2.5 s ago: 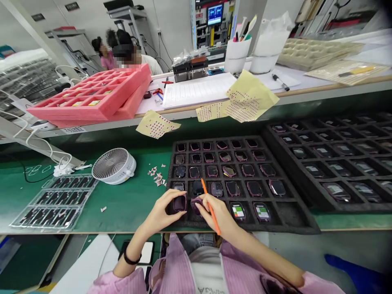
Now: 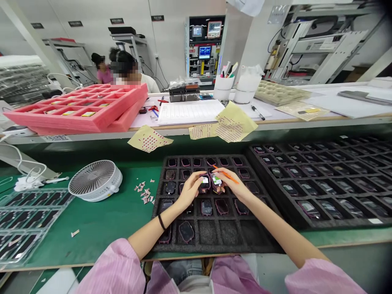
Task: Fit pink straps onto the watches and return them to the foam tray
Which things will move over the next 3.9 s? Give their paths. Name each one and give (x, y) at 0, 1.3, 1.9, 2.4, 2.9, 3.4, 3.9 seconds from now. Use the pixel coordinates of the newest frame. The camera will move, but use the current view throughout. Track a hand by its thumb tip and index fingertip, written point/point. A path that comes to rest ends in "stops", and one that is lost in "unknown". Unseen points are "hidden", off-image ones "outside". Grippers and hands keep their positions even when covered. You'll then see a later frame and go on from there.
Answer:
left hand: (204, 178)/(206, 174) (208, 181)/(206, 175) (204, 177)/(206, 175) (204, 177)/(207, 174) (209, 185)/(205, 173) (205, 179)/(205, 173) (203, 177)/(205, 174)

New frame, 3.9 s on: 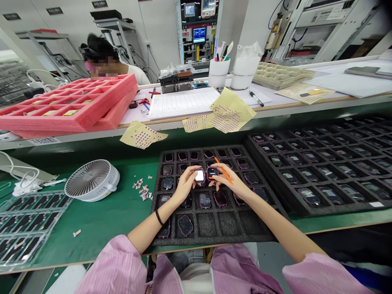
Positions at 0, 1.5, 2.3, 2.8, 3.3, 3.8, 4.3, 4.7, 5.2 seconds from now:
left hand: (199, 171)/(201, 168) (202, 175)/(201, 168) (205, 178)/(200, 166) stops

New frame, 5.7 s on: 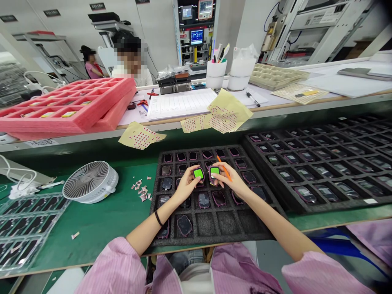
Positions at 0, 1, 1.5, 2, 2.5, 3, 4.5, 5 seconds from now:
orange stick tool: (224, 168) (225, 169) (216, 175) (215, 175) (216, 175) stops
purple smartwatch body: (198, 174) (199, 173) (204, 179) (204, 179) (204, 178) (204, 178) (202, 183) (203, 184)
purple smartwatch body: (214, 172) (214, 172) (211, 180) hidden hidden hidden (208, 182) (208, 181)
left hand: (202, 177)/(200, 167) (205, 183)/(200, 166) (204, 185)/(207, 172) (205, 185)/(207, 172) (205, 185)/(207, 172) (204, 185)/(207, 172) (207, 189)/(209, 173) (208, 190)/(209, 175)
right hand: (212, 174)/(213, 167) (214, 171)/(213, 168) (202, 184)/(205, 173) (202, 185)/(206, 174) (202, 184)/(206, 174) (202, 184)/(206, 173) (209, 183)/(203, 173) (207, 186)/(201, 172)

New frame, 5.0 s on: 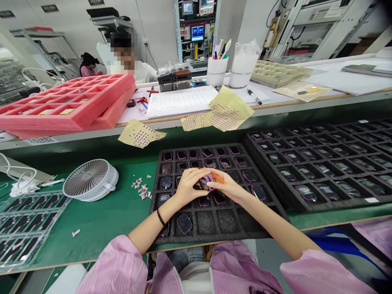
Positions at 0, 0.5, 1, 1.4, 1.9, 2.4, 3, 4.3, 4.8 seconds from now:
orange stick tool: (217, 176) (239, 170) (237, 171) (239, 172) (237, 173) (241, 168) (221, 176) hidden hidden
purple smartwatch body: (203, 182) (203, 179) (203, 180) (203, 180) (204, 181) (202, 179) (202, 178) (208, 222) (208, 222)
purple smartwatch body: (209, 180) (207, 177) (208, 178) (208, 178) (209, 179) (208, 177) (207, 176) (230, 218) (230, 218)
right hand: (207, 184)/(201, 170) (239, 164)/(224, 173) (234, 166)/(223, 177) (234, 167)/(223, 178) (232, 169)/(222, 181) (234, 163)/(224, 174) (209, 178)/(220, 178) unknown

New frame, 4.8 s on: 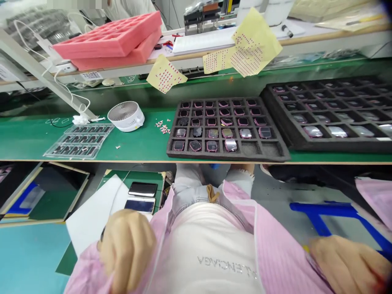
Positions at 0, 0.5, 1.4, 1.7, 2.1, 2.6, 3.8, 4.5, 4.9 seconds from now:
orange stick tool: hidden hidden (182, 147) (147, 129) (142, 137) stops
stack of purple watch bodies: hidden hidden hidden hidden hidden (181, 105) (208, 96) (223, 97) (225, 92)
left hand: outside/(118, 293) (157, 268)/(178, 245) (176, 128)/(183, 138) (147, 129)/(148, 134) (171, 113)/(175, 113) (183, 108)/(186, 104) (206, 102)/(210, 98) (221, 101)/(223, 97) (225, 99)/(229, 89)

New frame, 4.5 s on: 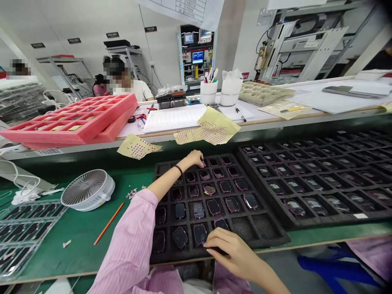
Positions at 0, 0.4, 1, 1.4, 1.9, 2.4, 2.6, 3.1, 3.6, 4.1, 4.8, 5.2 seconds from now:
stack of purple watch bodies: (202, 162) (203, 163) (169, 221) (165, 223) (158, 223) (160, 226) (159, 229) (155, 233) (159, 226) (163, 224) (158, 229) (154, 235)
small pink plastic piece: hidden hidden hidden (142, 211) (151, 213) (151, 215) (151, 215) (151, 218) hidden hidden hidden hidden
left hand: (201, 166)/(202, 161) (203, 171)/(206, 160) (165, 240)/(172, 215) (144, 213)/(144, 211) (148, 214)/(150, 210) (149, 217)/(152, 216) (150, 218)/(153, 216) (148, 221)/(153, 219) (146, 224)/(155, 215) (136, 211)/(139, 210) (139, 236)/(146, 239) (136, 248)/(141, 253)
right hand: (211, 249)/(205, 251) (227, 211)/(224, 199) (158, 232)/(160, 215) (169, 214)/(162, 211) (163, 216)/(160, 208) (162, 223)/(165, 208) (159, 228)/(163, 211) (154, 234)/(158, 216) (157, 224)/(165, 205) (167, 216)/(165, 203) (161, 216)/(149, 210) (154, 224)/(144, 230)

